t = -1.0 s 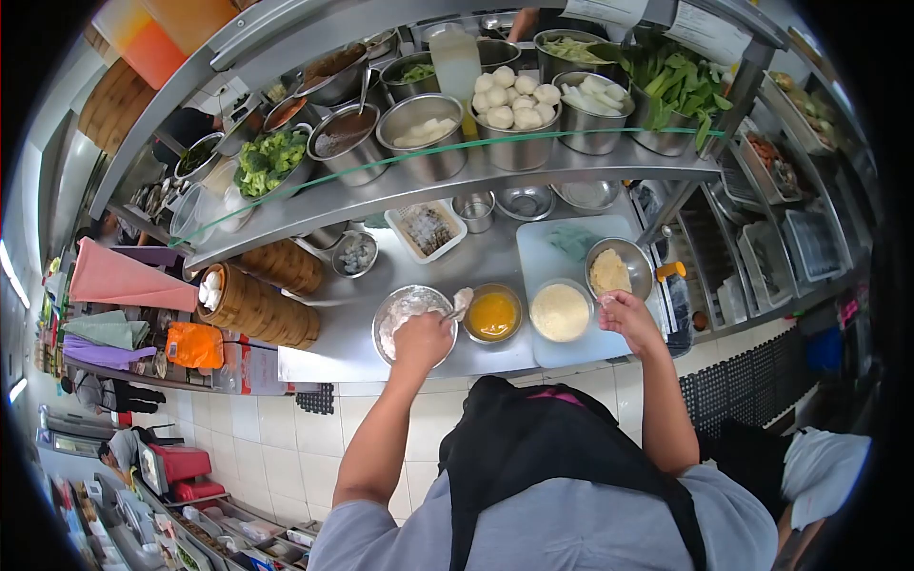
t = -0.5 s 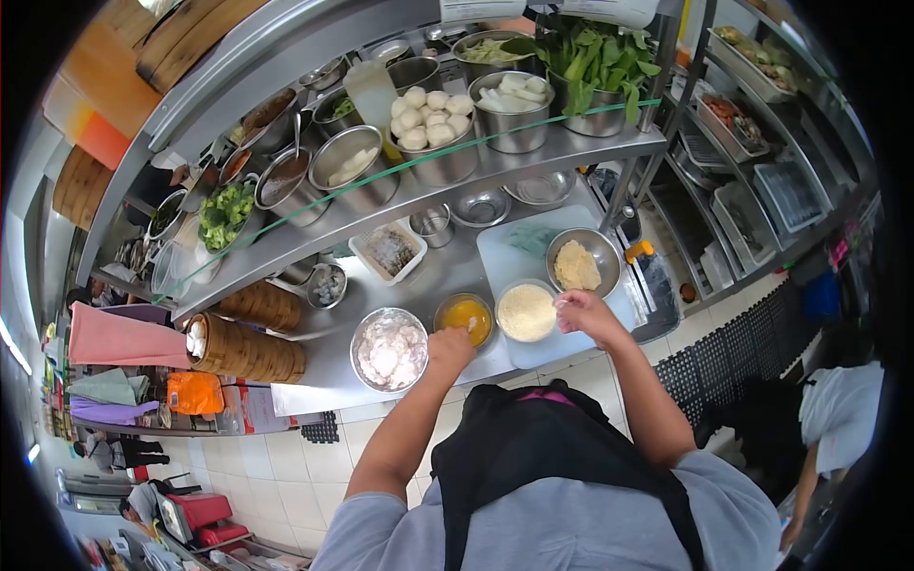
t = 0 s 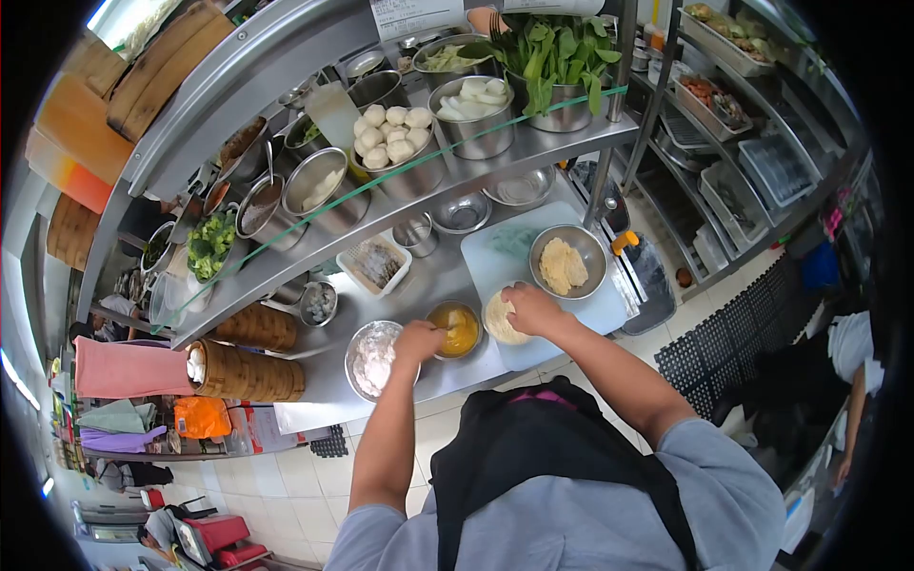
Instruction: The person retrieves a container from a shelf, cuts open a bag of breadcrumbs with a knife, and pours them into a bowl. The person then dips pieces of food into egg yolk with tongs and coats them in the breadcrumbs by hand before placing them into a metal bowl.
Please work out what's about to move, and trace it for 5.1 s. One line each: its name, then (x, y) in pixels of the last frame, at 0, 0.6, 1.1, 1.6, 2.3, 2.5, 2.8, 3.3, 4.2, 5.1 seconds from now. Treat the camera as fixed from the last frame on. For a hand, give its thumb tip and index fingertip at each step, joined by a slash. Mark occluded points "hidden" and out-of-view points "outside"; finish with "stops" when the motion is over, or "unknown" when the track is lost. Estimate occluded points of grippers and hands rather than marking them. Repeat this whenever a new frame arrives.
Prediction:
left hand: (439, 331)/(434, 331) (440, 336)/(433, 342) (442, 332)/(427, 334) (445, 329)/(430, 343) (440, 335)/(433, 341) (437, 336)/(424, 340) (449, 339)/(444, 349) (436, 340)/(434, 346) (434, 330)/(427, 319) (429, 332)/(427, 323)
right hand: (512, 313)/(505, 296) (517, 316)/(504, 304) (517, 315)/(508, 300) (520, 318)/(512, 304) (520, 317)/(512, 301) (519, 318)/(510, 301) (519, 320)/(511, 304) (517, 324)/(505, 304) (514, 317)/(505, 299) (496, 318)/(493, 312)

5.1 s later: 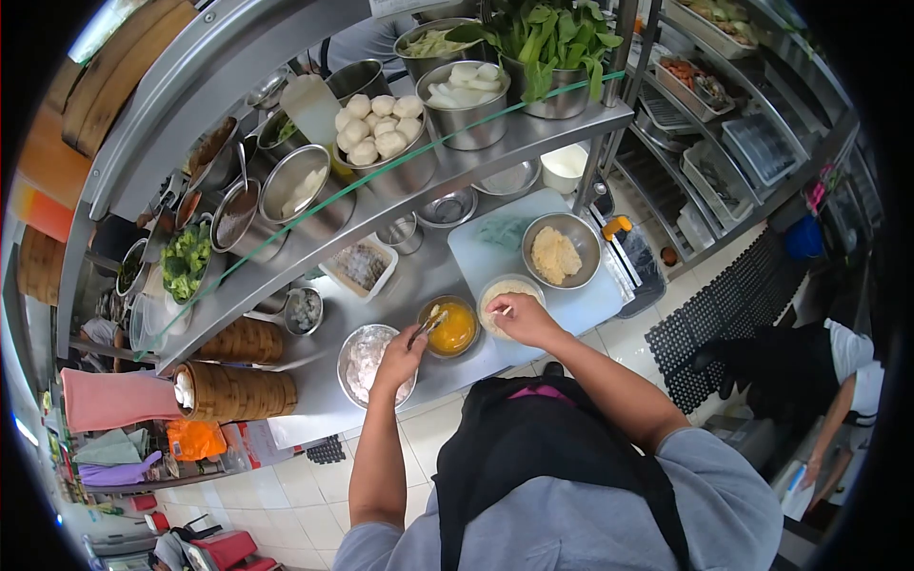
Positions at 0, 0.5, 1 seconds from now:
right hand: (495, 315)/(491, 308) (455, 335)/(452, 334) (462, 343)/(461, 344)

